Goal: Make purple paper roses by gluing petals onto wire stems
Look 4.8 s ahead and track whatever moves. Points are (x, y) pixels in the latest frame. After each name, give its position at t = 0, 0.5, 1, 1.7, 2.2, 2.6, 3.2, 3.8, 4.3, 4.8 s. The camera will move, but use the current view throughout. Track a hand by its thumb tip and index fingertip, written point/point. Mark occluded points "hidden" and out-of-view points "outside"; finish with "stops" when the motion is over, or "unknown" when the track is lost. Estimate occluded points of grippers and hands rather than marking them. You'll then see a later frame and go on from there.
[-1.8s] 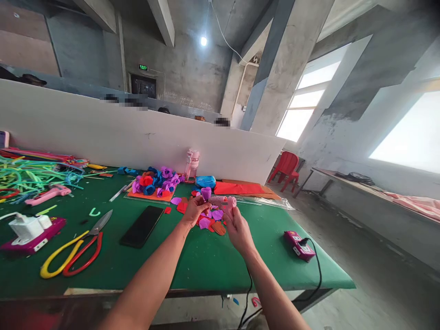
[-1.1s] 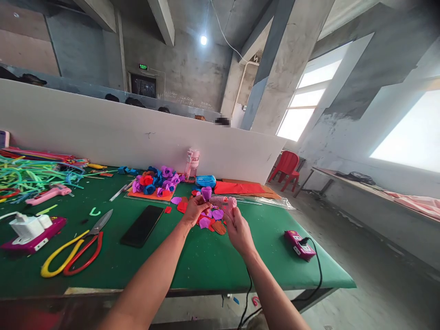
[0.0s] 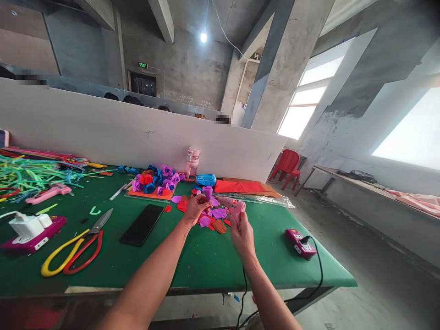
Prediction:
pink hot glue gun: (233, 206) (232, 207) (231, 207) (231, 208) (231, 209) (231, 209) (231, 209) (230, 209) (229, 209) (247, 212)
right hand: (231, 217)/(232, 212) (229, 217)/(229, 213) (228, 218)/(228, 215) (228, 218)/(228, 217) (228, 219)/(228, 218) (228, 219)/(228, 217) (228, 219)/(229, 215) (227, 220)/(227, 215) (227, 220)/(227, 217) (240, 218)/(243, 220)

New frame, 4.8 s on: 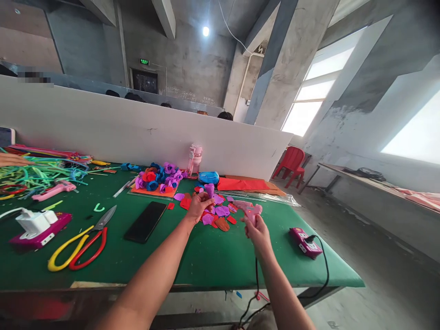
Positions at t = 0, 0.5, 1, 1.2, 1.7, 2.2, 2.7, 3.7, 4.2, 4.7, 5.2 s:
pink hot glue gun: (250, 210) (262, 223) (263, 227) stops
purple paper rose on wire stem: (209, 190) (209, 189) (209, 188) (206, 189) (207, 188) (218, 197) (216, 195) (219, 196) (200, 181) (206, 181) (208, 182)
left hand: (215, 199)/(211, 199) (215, 199)/(212, 199) (215, 198)/(213, 199) (212, 195)/(210, 198) (213, 195)/(209, 198) (214, 202)/(216, 203) (217, 202)/(214, 204) (217, 199)/(217, 199) (204, 190)/(202, 191) (207, 190)/(206, 194) (209, 191)/(207, 194)
right hand: (244, 216)/(246, 218) (257, 224)/(259, 228) (242, 207)/(240, 213) (218, 201)/(213, 201) (216, 203)/(213, 199) (215, 203)/(216, 199) (215, 203)/(222, 192) (222, 200)/(221, 193) (221, 207)/(218, 210) (213, 212)/(212, 213) (214, 212)/(212, 213)

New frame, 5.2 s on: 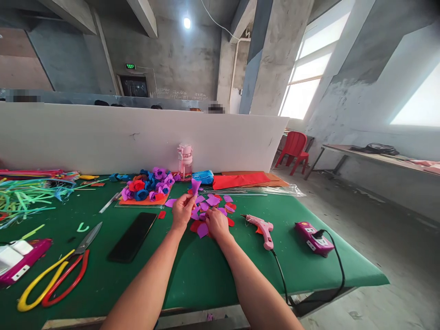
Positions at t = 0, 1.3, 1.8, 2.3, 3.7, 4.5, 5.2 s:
pink hot glue gun: (263, 227) (263, 227) (263, 227) (263, 227) (261, 228) (271, 257) (240, 257)
purple paper rose on wire stem: (195, 186) (194, 190) (195, 190) (198, 190) (207, 197) (218, 218) (217, 219)
purple paper petal: hidden (207, 205) (208, 204) (208, 207) (206, 218) (209, 239) (207, 243)
left hand: (197, 197)/(196, 200) (207, 206)/(206, 207) (206, 205)/(205, 207) (207, 204)/(205, 203) (208, 215)/(206, 215) (209, 234)/(206, 233) (209, 241)/(206, 238)
right hand: (209, 217)/(207, 218) (210, 205)/(209, 209) (212, 202)/(211, 208) (211, 204)/(211, 209) (263, 232)/(266, 237) (271, 268)/(263, 264) (238, 271)/(242, 275)

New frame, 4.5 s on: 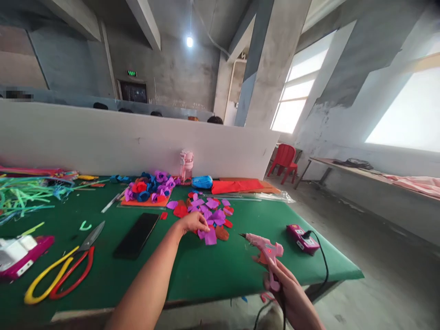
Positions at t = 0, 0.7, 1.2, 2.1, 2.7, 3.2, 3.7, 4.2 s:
pink hot glue gun: (267, 251) (240, 251) (226, 243) (222, 243) (221, 241) (222, 239) (225, 238) (229, 236)
right hand: (268, 259)/(260, 257) (240, 261)/(242, 267) (227, 255)/(231, 261) (224, 256)/(228, 261) (224, 254)/(226, 258) (224, 250)/(227, 254) (228, 250)/(229, 253) (231, 247)/(234, 253)

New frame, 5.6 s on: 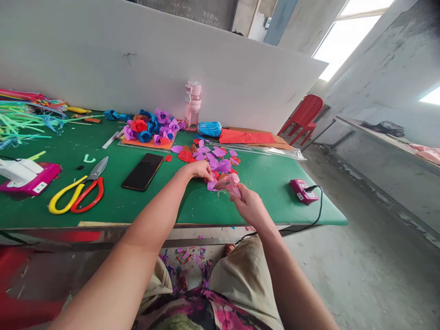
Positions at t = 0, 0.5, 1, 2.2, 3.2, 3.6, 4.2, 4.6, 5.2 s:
pink hot glue gun: (230, 183) (229, 182) (234, 183) (235, 183) (249, 178) (259, 184) stops
purple paper rose on wire stem: (224, 166) (224, 165) (224, 166) (224, 166) (223, 164) (210, 142) (210, 138) (213, 137) (222, 146)
purple paper petal: (211, 185) (211, 185) (212, 185) (213, 184) (215, 177) (211, 163) (213, 157) (217, 156) (230, 147)
left hand: (213, 183)/(211, 181) (213, 183)/(211, 181) (213, 183)/(211, 181) (214, 184)/(211, 181) (216, 173)/(212, 173) (213, 158)/(209, 161) (212, 154)/(209, 157) (213, 147)/(212, 152) (217, 149)/(219, 152)
right hand: (232, 194)/(231, 196) (230, 192)/(231, 196) (237, 193)/(236, 196) (235, 194)/(237, 197) (252, 168)/(251, 171) (227, 150)/(215, 157) (218, 154)/(215, 163) (223, 154)/(220, 156) (236, 146)/(230, 149)

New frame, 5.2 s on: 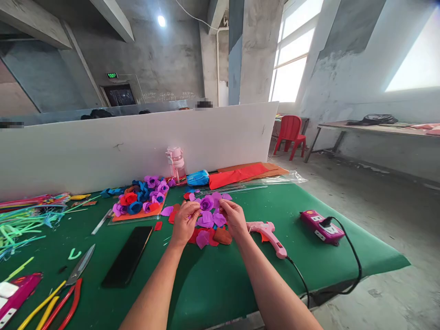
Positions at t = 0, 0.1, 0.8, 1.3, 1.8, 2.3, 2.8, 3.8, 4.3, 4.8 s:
left hand: (201, 210)/(204, 211) (204, 212)/(209, 212) (203, 211)/(204, 212) (207, 212)/(206, 212) (211, 213)/(208, 213) (214, 215)/(211, 215) (216, 215)/(213, 215) (214, 214)/(212, 215) stops

